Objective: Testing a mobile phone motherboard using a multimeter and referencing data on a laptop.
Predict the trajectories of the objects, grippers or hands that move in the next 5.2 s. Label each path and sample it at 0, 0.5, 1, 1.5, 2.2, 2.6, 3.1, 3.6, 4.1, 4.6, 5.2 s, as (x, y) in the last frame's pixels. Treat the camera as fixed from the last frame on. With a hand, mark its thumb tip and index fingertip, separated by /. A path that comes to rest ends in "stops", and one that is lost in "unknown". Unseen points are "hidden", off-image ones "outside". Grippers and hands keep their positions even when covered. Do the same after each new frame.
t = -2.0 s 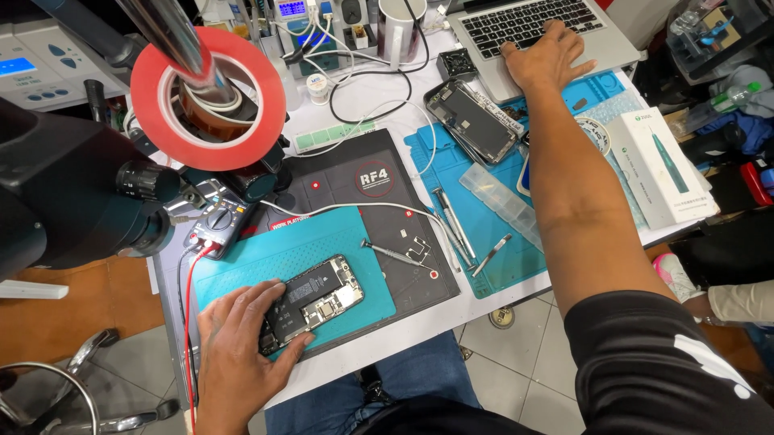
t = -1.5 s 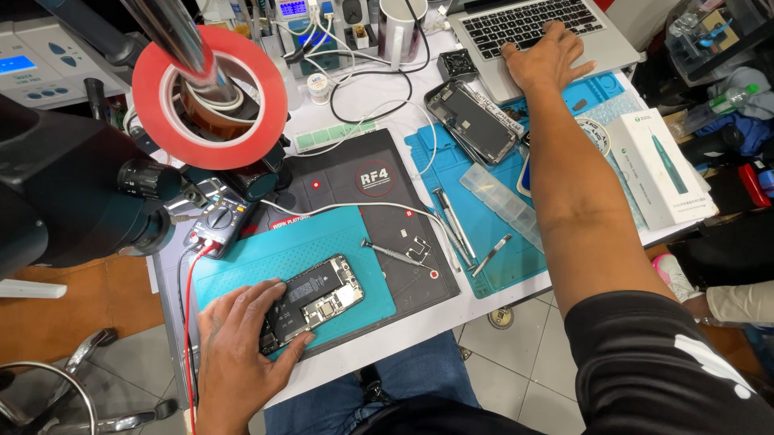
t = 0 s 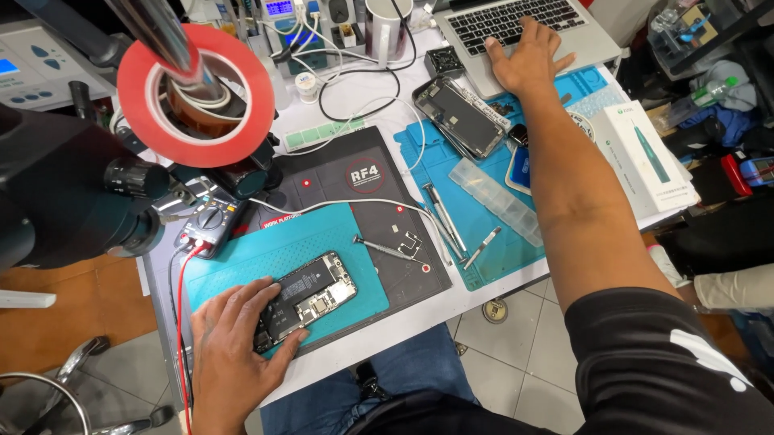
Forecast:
opened smartphone with exposed battery and motherboard: (304, 300) (302, 299) (305, 299) (305, 299) (302, 300) (304, 300) (297, 307) (288, 335) (292, 325) (300, 301) (304, 298)
left hand: (305, 333)/(276, 286) (305, 334)/(275, 286) (308, 329)/(278, 285) (307, 331)/(277, 289) (305, 333)/(274, 286) (306, 333)/(273, 286) (301, 334)/(269, 294) (257, 382)/(261, 321) (272, 375)/(263, 311) (302, 330)/(270, 288) (306, 331)/(276, 286)
right hand: (491, 41)/(520, 22) (486, 44)/(516, 31) (502, 64)/(527, 49) (508, 49)/(544, 17) (502, 48)/(523, 35) (500, 52)/(524, 21) (543, 19)/outside (541, 12)/outside (535, 14)/outside (504, 29)/outside (487, 58)/(510, 35)

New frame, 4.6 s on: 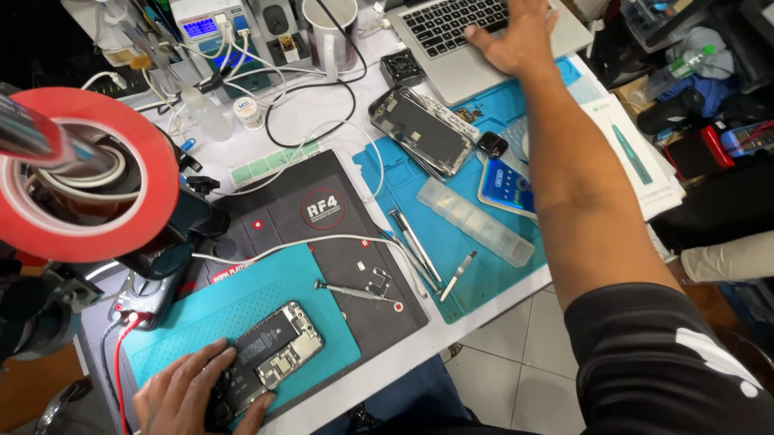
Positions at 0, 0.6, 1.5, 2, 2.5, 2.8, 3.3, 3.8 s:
right hand: (466, 26)/outside (450, 60)/(474, 32) (450, 60)/(477, 19) (452, 55)/(483, 39) (451, 56)/(478, 29) (451, 53)/(486, 42) (467, 50)/(497, 49) (465, 64)/(488, 43)

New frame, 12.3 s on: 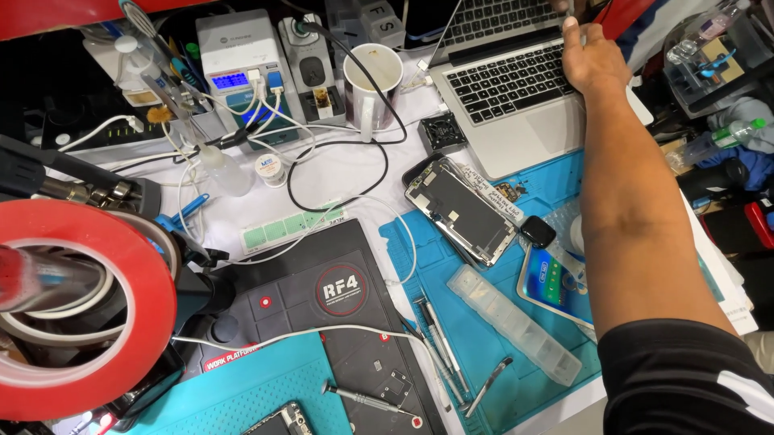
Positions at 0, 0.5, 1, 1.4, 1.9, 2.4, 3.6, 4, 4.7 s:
right hand: (574, 19)/(581, 33) (571, 18)/(583, 30) (510, 109)/(553, 48) (490, 124)/(538, 79) (497, 125)/(543, 100) (493, 120)/(558, 92) stops

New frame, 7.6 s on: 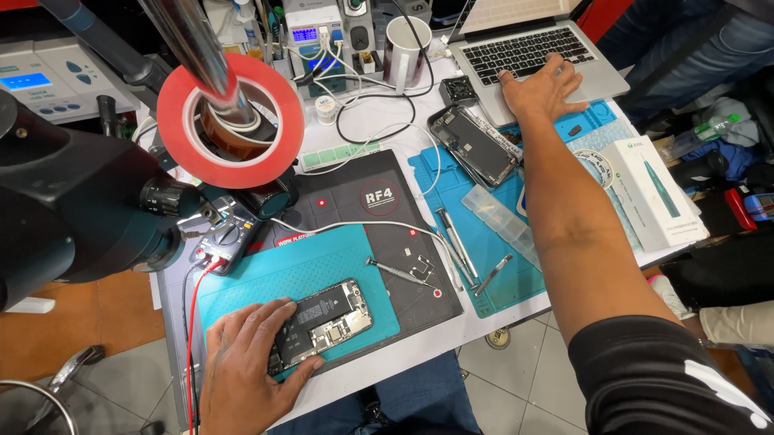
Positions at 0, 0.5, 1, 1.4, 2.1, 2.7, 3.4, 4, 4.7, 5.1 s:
left hand: (321, 360)/(290, 304) (321, 360)/(290, 305) (321, 361)/(291, 306) (323, 357)/(293, 306) (334, 350)/(315, 306) (320, 358)/(263, 297) (328, 361)/(276, 298) (323, 355)/(276, 299) stops

